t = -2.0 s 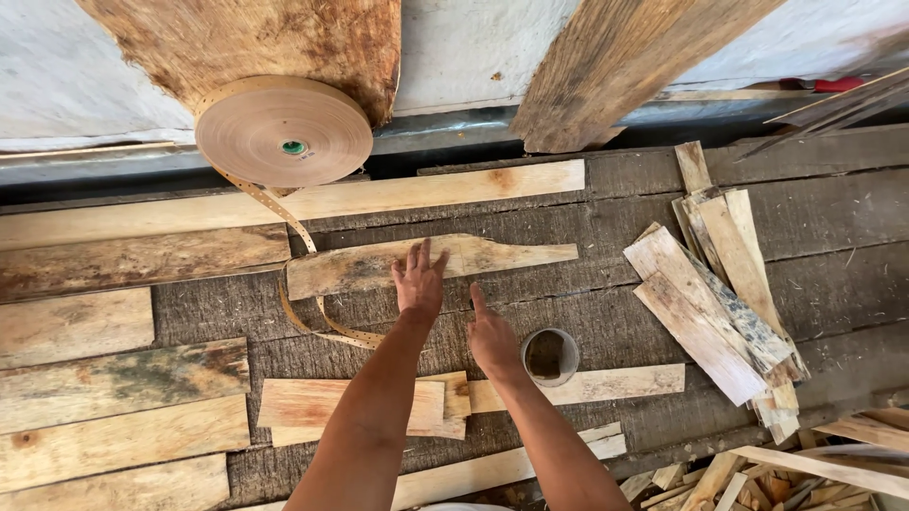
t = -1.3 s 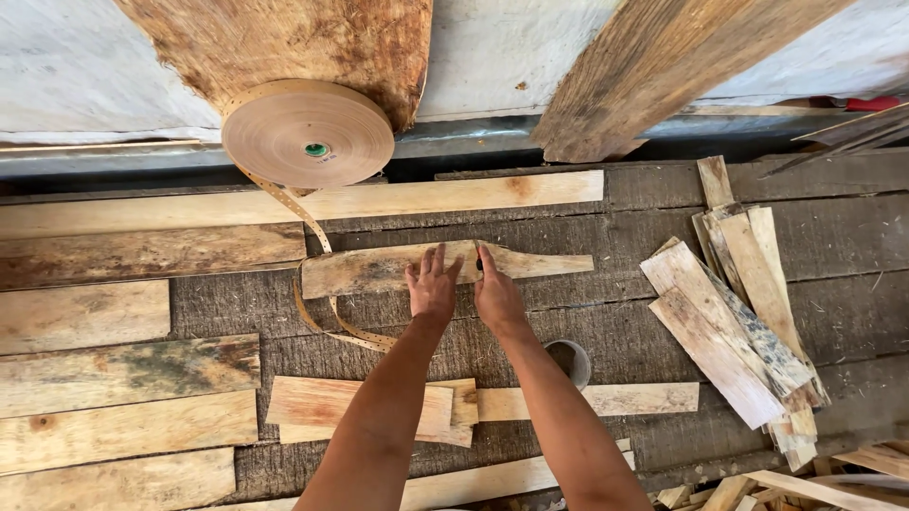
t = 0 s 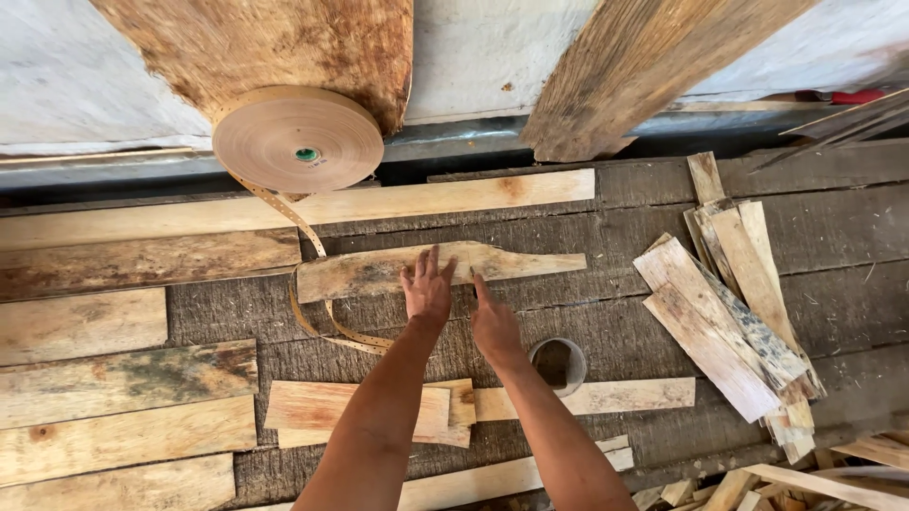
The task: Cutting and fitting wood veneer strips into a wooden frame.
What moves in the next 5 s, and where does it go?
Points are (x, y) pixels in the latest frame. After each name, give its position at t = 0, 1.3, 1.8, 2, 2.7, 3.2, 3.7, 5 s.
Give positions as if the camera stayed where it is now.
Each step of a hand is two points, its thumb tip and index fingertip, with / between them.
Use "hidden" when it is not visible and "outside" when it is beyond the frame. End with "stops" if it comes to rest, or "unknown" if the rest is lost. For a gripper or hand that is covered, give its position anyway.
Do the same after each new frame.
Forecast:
stained veneer strip: (388, 271) (383, 279) (390, 289) (393, 293) (372, 308) (373, 314) stops
red utility knife: (476, 288) (487, 334) (485, 345) stops
tapered veneer offcut: hidden hidden hidden hidden (538, 277) (538, 271) (531, 258) (477, 233)
left hand: (427, 292)/(455, 256) (450, 297)/(442, 246) (465, 317)/(459, 259) (465, 317)/(461, 260) (450, 326)/(453, 284) (445, 329)/(451, 287) (444, 337)/(453, 296) (421, 256)/(429, 259)
right hand: (472, 310)/(482, 271) (489, 307)/(499, 287) (519, 277)/(505, 277) (514, 275)/(503, 274) (479, 283)/(480, 279) (482, 277)/(481, 269) (470, 276)/(472, 276) (430, 251)/(430, 257)

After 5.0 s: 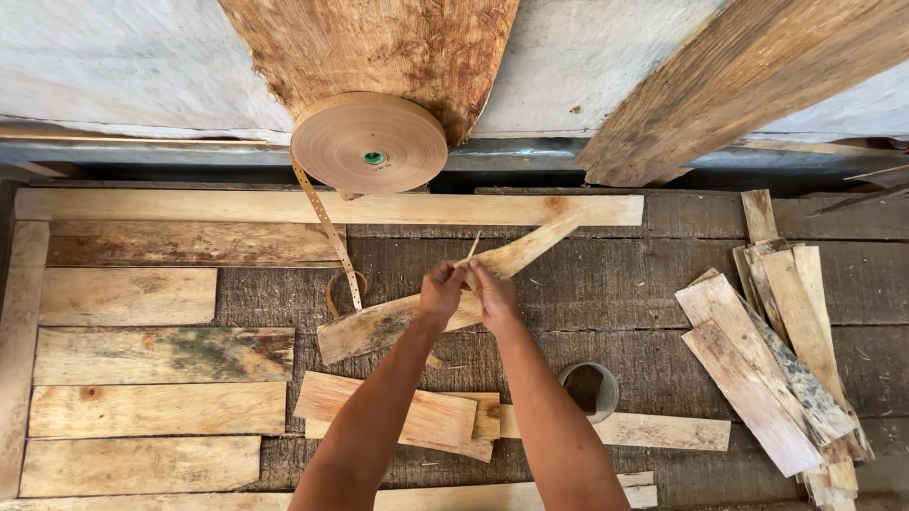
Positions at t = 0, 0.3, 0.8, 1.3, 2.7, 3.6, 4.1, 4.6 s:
stained veneer strip: (399, 324) (399, 324) (399, 324) (399, 324) (433, 315) (436, 256) (428, 251) (426, 250)
tapered veneer offcut: (523, 250) (502, 222) (488, 184) hidden hidden hidden hidden hidden
left hand: (465, 266)/(472, 269) (447, 228)/(450, 240) (432, 185)/(440, 185) (435, 272)/(435, 271) (409, 273)/(410, 275) (401, 288)/(387, 273) (404, 291)/(375, 264) (406, 291)/(373, 265)
right hand: (475, 262)/(473, 268) (502, 232)/(500, 238) (491, 192)/(491, 191) (493, 272)/(492, 259) (444, 308)/(467, 276) (445, 286)/(440, 236) (439, 277)/(428, 232) (436, 278)/(427, 233)

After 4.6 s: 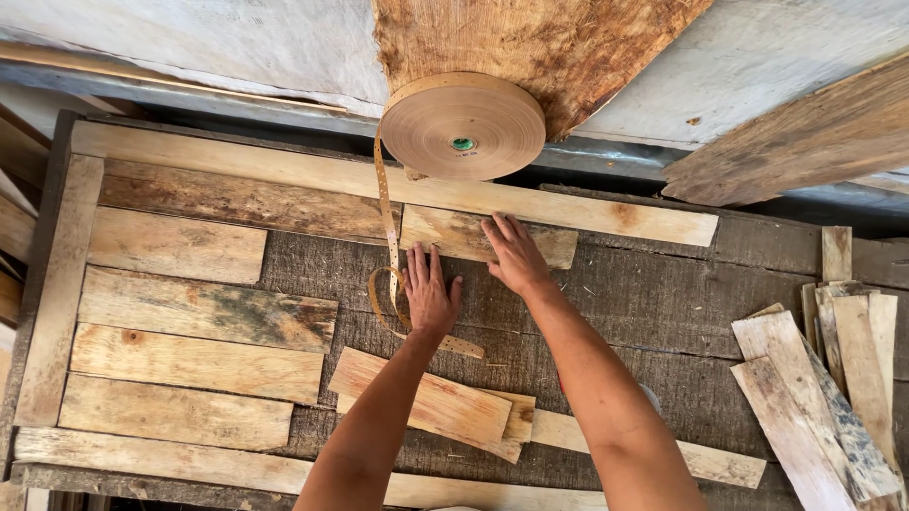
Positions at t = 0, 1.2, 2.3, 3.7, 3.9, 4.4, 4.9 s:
red utility knife: (561, 382) hidden (570, 348) (566, 283) (554, 280) (539, 259) (539, 252)
left hand: (458, 276)/(428, 244) (459, 278)/(431, 243) (476, 317)/(474, 293) (481, 271)/(499, 229) (503, 266)/(504, 232) stops
right hand: (488, 267)/(487, 219) (484, 263)/(483, 224) (557, 352)/(580, 327) (550, 295)/(575, 266) (538, 297)/(561, 261) (523, 277)/(545, 237) (523, 273)/(544, 235)

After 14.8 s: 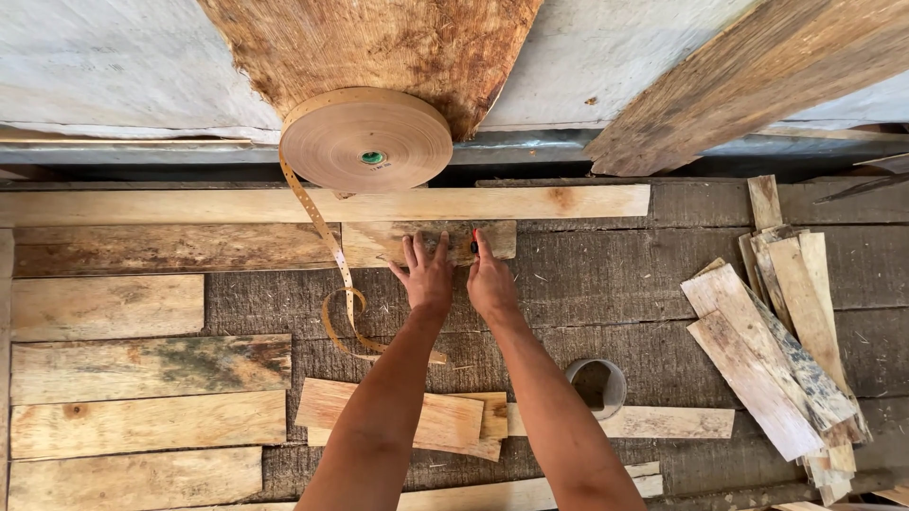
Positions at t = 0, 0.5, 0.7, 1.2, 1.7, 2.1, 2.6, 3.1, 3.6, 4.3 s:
stained veneer strip: (429, 243) (428, 243) (428, 243) (428, 242) (428, 241) (427, 239) (426, 238) (405, 239) stops
red utility knife: (474, 244) (472, 244) (473, 248) (475, 284) (480, 301) stops
left hand: (448, 263)/(444, 232) (448, 263)/(443, 232) (449, 263)/(443, 231) (449, 263)/(443, 231) (448, 261)/(443, 230) (446, 261)/(442, 228) (441, 265)/(445, 224) (432, 272)/(446, 225) (443, 266)/(448, 225) (428, 272)/(447, 225)
right hand: (476, 261)/(488, 227) (473, 257)/(485, 226) (473, 262)/(485, 229) (475, 306)/(484, 266) (481, 318)/(490, 291) (486, 273)/(504, 265) (493, 234)/(514, 234) (489, 226)/(502, 230) (507, 219)/(510, 225) (473, 263)/(484, 267)

